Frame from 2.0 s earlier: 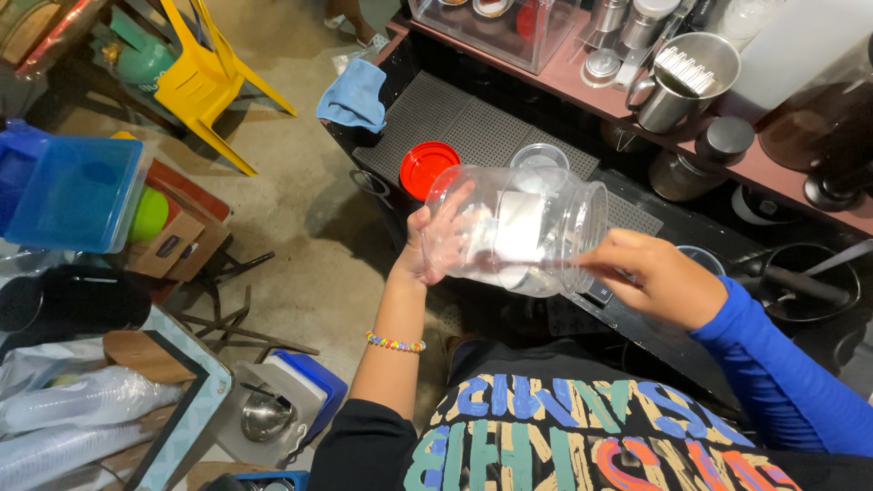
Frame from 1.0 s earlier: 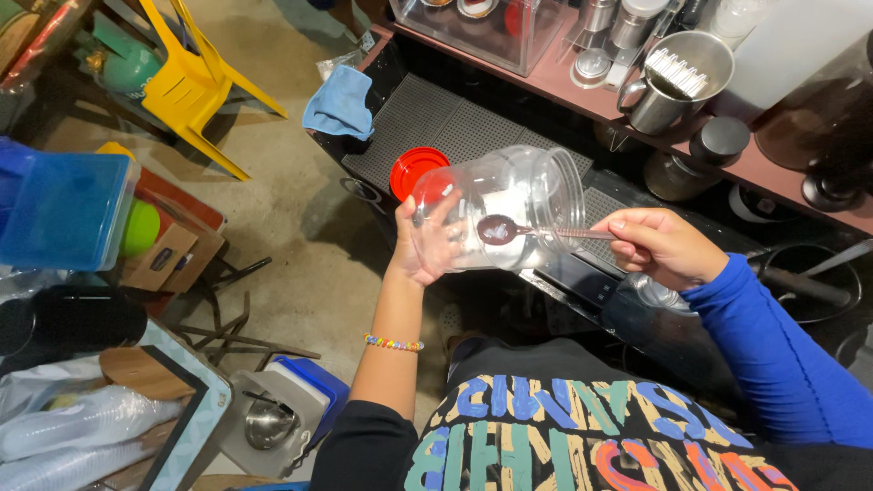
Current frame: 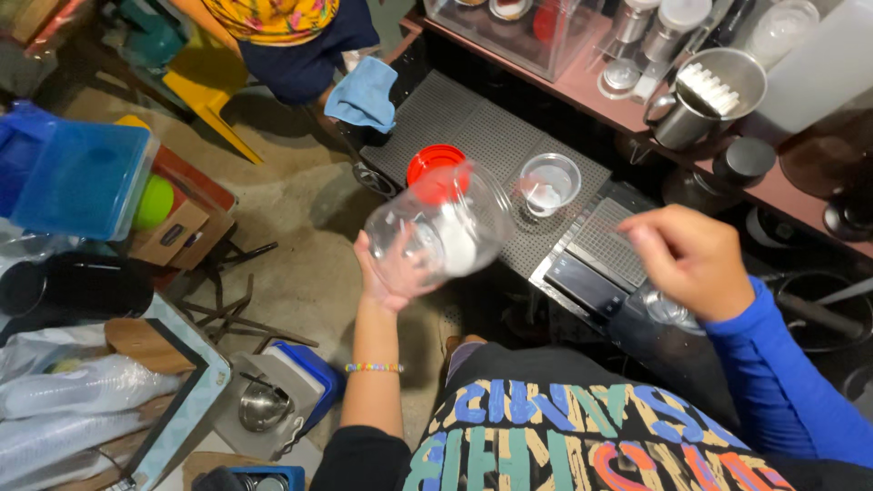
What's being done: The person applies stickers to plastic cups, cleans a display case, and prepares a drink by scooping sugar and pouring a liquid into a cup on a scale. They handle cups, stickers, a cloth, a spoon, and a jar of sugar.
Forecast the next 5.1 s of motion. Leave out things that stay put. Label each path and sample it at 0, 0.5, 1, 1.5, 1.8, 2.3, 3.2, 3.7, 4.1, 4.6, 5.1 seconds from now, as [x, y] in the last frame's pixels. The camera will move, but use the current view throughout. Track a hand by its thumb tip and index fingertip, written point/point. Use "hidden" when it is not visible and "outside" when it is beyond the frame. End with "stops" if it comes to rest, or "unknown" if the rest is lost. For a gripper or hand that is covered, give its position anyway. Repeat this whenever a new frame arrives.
clear plastic jar with white powder: [439, 229] [372, 327] [332, 338] [302, 269] [279, 302] [238, 347] [199, 406] [188, 459] [182, 459] outside hidden
red jar lid: [438, 172] [438, 172] [448, 178] [277, 243] [230, 269] [189, 308] [164, 358] [130, 414] [163, 462] outside hidden
long dark red spoon: [573, 215] [369, 325] [342, 329] [311, 326] [290, 324] [260, 346] [204, 388] [192, 445] hidden hidden hidden
left hand: [360, 236]/[417, 224] [310, 349]/[373, 312] [266, 372]/[317, 334] [247, 310]/[306, 267] [215, 328]/[277, 288] [179, 396]/[223, 345] [163, 483]/[167, 421] outside/[233, 482] outside outside outside
right hand: [629, 232]/[619, 225] [422, 225]/[413, 190] [439, 205]/[428, 156] [316, 269]/[287, 191] [283, 305]/[195, 226] [222, 343]/[174, 265] [156, 370]/[144, 334] [124, 438]/[77, 421] [204, 465]/[126, 474] outside outside

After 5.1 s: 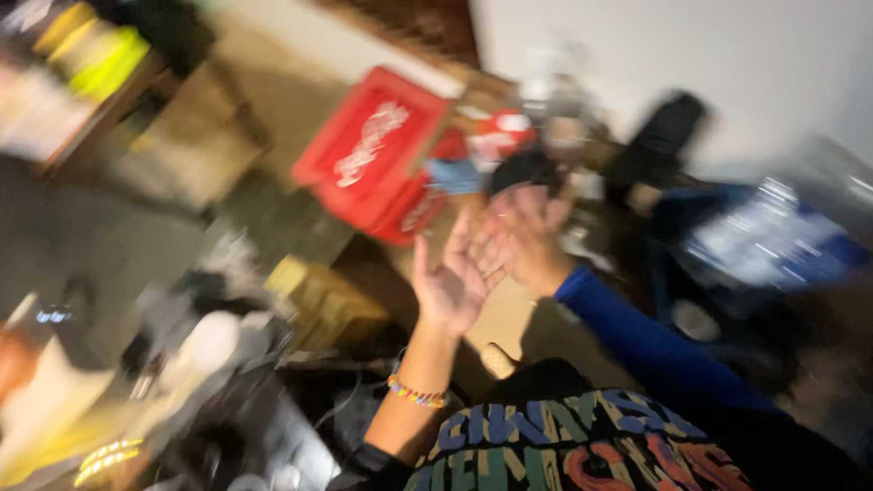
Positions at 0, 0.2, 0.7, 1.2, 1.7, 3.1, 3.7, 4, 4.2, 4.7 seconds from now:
left hand: [412, 235]/[470, 206] [335, 277]/[379, 232] [295, 358]/[321, 324] [337, 256]/[321, 259] [408, 370]/[406, 371] outside outside outside outside outside
right hand: [527, 250]/[536, 208] [469, 250]/[469, 214] [435, 267]/[438, 254] [352, 237]/[356, 277] [290, 294]/[306, 316] [461, 444]/[435, 447] [533, 412]/[510, 394] outside/[478, 481] outside outside

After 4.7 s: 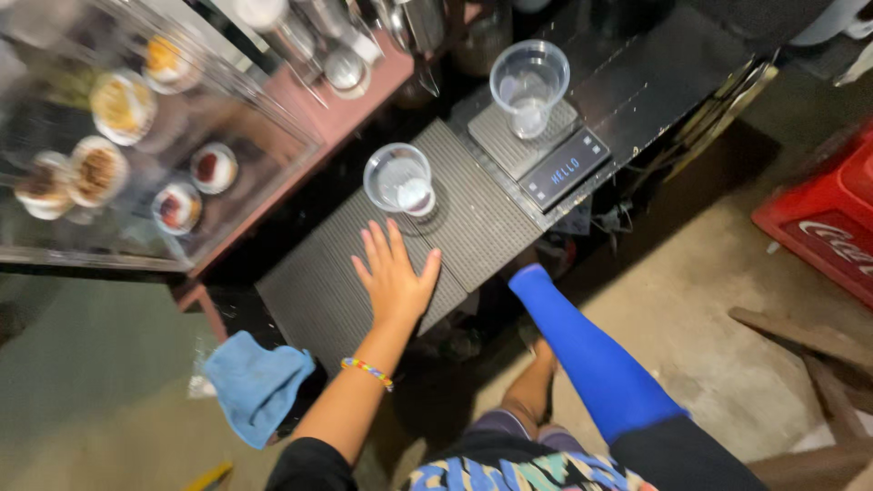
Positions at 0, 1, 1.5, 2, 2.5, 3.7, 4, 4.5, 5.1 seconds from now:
jar of brown powder: hidden [658, 311] [641, 268] [722, 173] [662, 187] [553, 153] [596, 129] [594, 126] [578, 106]
red jar lid: hidden [765, 297] [776, 245] [838, 50] outside stops
long spoon coated in brown powder: hidden hidden hidden [769, 132] [700, 152] [619, 91] [630, 66] [621, 117] [608, 63]
left hand: [438, 254]/[387, 220] [701, 410]/[740, 240] [678, 345]/[637, 172] [763, 250]/[635, 125] [741, 250]/[584, 189] [623, 247]/[514, 113] [656, 238]/[540, 62] [656, 212]/[529, 56] [644, 161]/[491, 50]
right hand: [470, 252]/[496, 205] [723, 297]/[792, 209] [761, 307]/[717, 210] [841, 120]/[743, 26] [676, 111]/[639, 68] [694, 68]/[632, 40] [712, 48]/[676, 41] [645, 64]/[633, 90] outside

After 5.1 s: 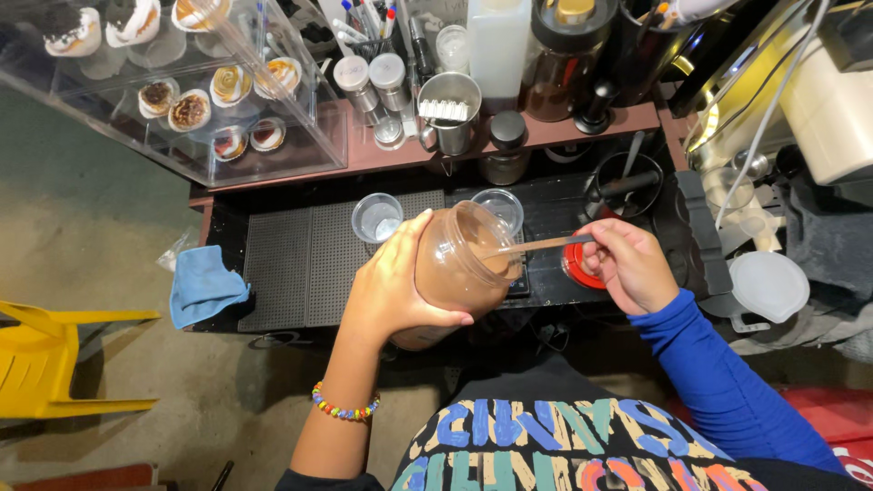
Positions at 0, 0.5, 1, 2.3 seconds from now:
jar of brown powder: [453, 270] [419, 295] [414, 292] [450, 285]
long spoon coated in brown powder: [532, 247] [535, 217] [510, 234] [522, 259]
left hand: [469, 323]/[427, 210] [435, 330]/[395, 233] [431, 327]/[386, 232] [448, 340]/[432, 226]
right hand: [600, 231]/[586, 235] [591, 206]/[582, 208] [528, 237]/[524, 228] [585, 229]/[575, 232]

